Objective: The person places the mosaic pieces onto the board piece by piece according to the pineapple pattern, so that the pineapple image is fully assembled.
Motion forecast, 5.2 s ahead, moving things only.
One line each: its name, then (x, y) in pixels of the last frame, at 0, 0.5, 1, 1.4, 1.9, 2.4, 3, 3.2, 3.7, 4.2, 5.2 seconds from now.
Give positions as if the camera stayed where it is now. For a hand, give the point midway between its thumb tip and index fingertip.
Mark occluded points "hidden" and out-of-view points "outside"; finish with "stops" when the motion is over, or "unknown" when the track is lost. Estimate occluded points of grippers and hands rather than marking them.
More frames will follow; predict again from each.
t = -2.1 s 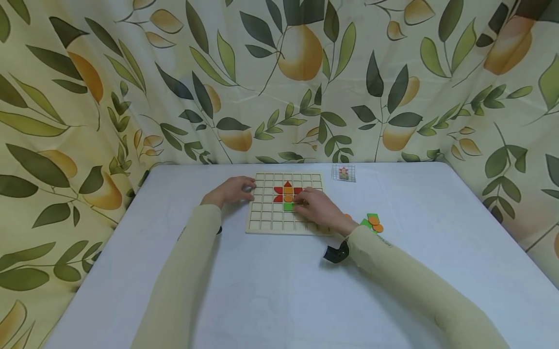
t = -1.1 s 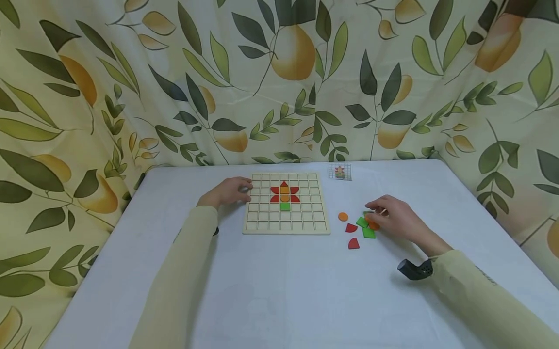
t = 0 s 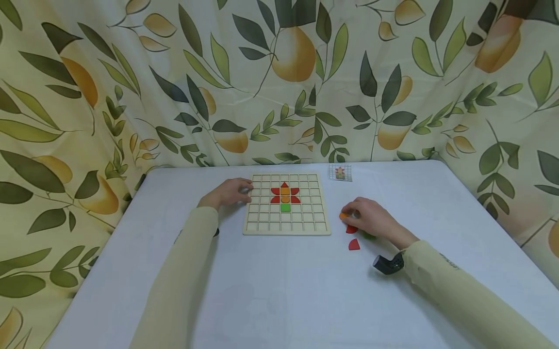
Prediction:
orange round mosaic piece: (343, 215) (340, 211) (315, 204) (287, 201) (274, 208) stops
right hand: (352, 217) (348, 211) (322, 204) (296, 204) (281, 209) (282, 208) (287, 205) (299, 202) (348, 202) (380, 214) (378, 221)

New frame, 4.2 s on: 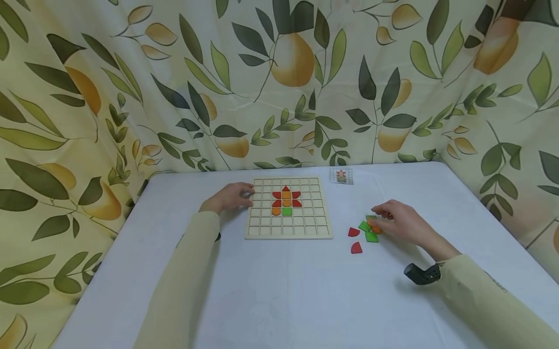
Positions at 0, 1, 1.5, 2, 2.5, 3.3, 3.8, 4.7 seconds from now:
orange round mosaic piece: (372, 224) (371, 223) (370, 219) (362, 214) (337, 210) (300, 211) stops
right hand: (381, 217) (380, 224) (379, 220) (370, 215) (345, 210) (308, 212) stops

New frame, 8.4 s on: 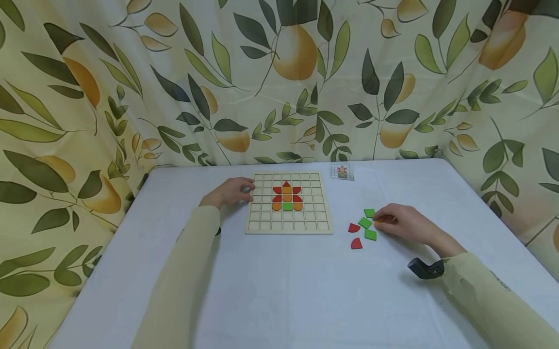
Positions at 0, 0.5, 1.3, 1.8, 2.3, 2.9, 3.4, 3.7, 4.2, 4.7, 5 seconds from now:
orange round mosaic piece: (378, 223) (380, 224) (377, 217) (318, 209) (290, 213) stops
right hand: (384, 224) (389, 223) (385, 217) (327, 210) (297, 214) (296, 216) (311, 211) (346, 205) (381, 206) (386, 210) (385, 212)

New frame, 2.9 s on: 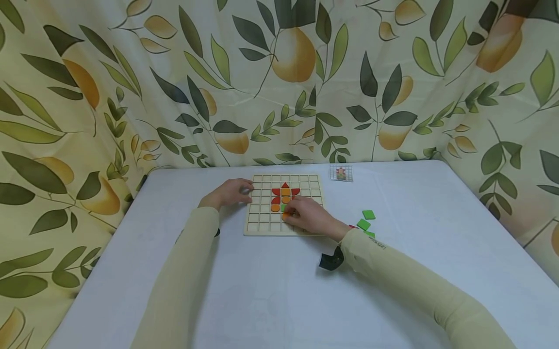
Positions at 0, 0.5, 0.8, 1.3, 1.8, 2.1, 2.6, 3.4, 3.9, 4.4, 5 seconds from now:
green square mosaic piece: (369, 214) (369, 214) (369, 214) (369, 214) (369, 214) (369, 214) (368, 215) (368, 213) (352, 197) (305, 203) (277, 217)
right hand: (294, 218) (310, 212) (345, 206) (380, 208) (385, 212) (383, 214) (380, 214) (377, 213) (361, 198) (315, 204) (286, 217)

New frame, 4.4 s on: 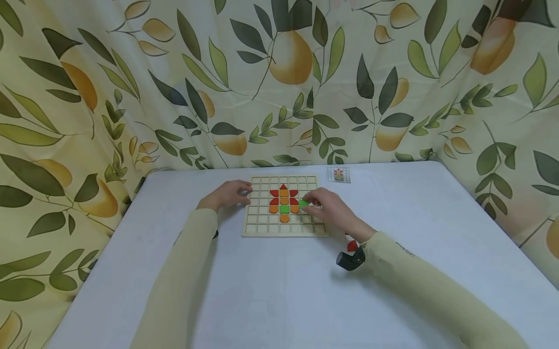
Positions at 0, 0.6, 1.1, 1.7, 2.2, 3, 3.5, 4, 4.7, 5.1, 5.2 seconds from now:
green square mosaic piece: (303, 204) (275, 218) stops
right hand: (313, 205) (284, 218) (282, 219) (288, 215) (315, 209) (373, 215) (374, 223) (371, 225) (373, 219) stops

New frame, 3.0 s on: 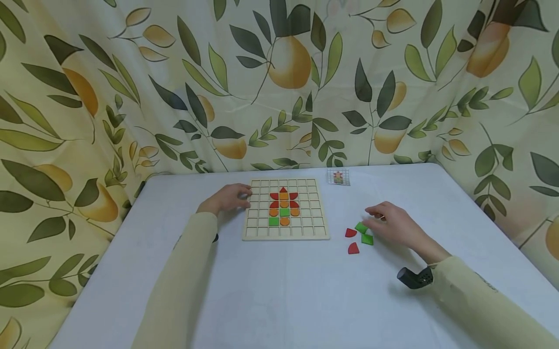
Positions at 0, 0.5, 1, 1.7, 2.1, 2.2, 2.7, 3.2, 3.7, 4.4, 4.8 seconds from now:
green square mosaic piece: (361, 228) (361, 228) (361, 228) (363, 221) (363, 222) (363, 222) (358, 215) (322, 212) (299, 220) stops
right hand: (373, 217) (373, 226) (371, 227) (373, 222) (372, 222) (372, 222) (367, 215) (331, 213) (309, 220) stops

